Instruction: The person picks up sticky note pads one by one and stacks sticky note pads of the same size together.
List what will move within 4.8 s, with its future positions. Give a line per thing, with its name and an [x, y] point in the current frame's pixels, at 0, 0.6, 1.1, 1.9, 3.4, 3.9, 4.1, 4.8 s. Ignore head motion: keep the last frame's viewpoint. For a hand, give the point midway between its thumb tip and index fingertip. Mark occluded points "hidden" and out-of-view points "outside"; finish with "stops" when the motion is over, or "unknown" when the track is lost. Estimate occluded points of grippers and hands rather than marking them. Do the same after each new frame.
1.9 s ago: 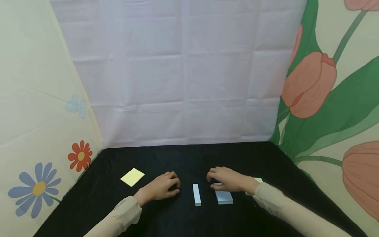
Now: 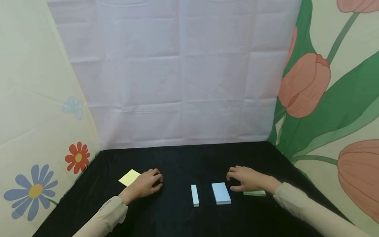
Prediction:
left hand: [169, 184] [163, 182] [157, 182] [150, 179] [143, 181] stops
right hand: [238, 186] [241, 189] [243, 190] [248, 190] [258, 191] stops

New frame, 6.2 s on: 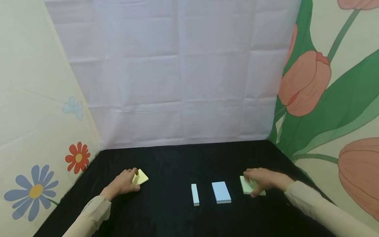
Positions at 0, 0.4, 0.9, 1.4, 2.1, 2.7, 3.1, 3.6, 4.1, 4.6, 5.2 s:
yellow square sticky note pad: [138, 178] [140, 178] [145, 179] [149, 181] [154, 183] [157, 184] [160, 185] [163, 187] [166, 190] [168, 193] [169, 195]
left hand: [146, 180] [148, 182] [152, 183] [156, 184] [160, 187] [162, 188] [165, 190] [169, 193] [172, 196] [174, 198] [176, 201]

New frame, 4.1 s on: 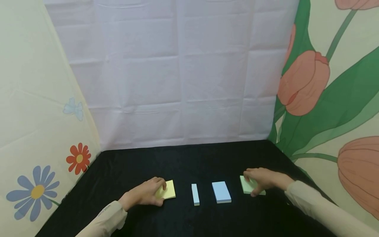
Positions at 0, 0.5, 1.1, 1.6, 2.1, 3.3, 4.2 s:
yellow square sticky note pad: [166, 190] [168, 193] [169, 195] stops

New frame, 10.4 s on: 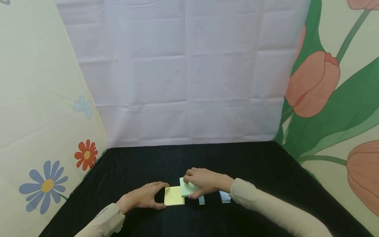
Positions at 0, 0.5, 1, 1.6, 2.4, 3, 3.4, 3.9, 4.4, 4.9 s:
green square sticky note pad: [189, 186] [187, 189] [181, 192] [178, 193] [173, 196] stops
right hand: [195, 191] [192, 194] [186, 197] [183, 198] [178, 200] stops

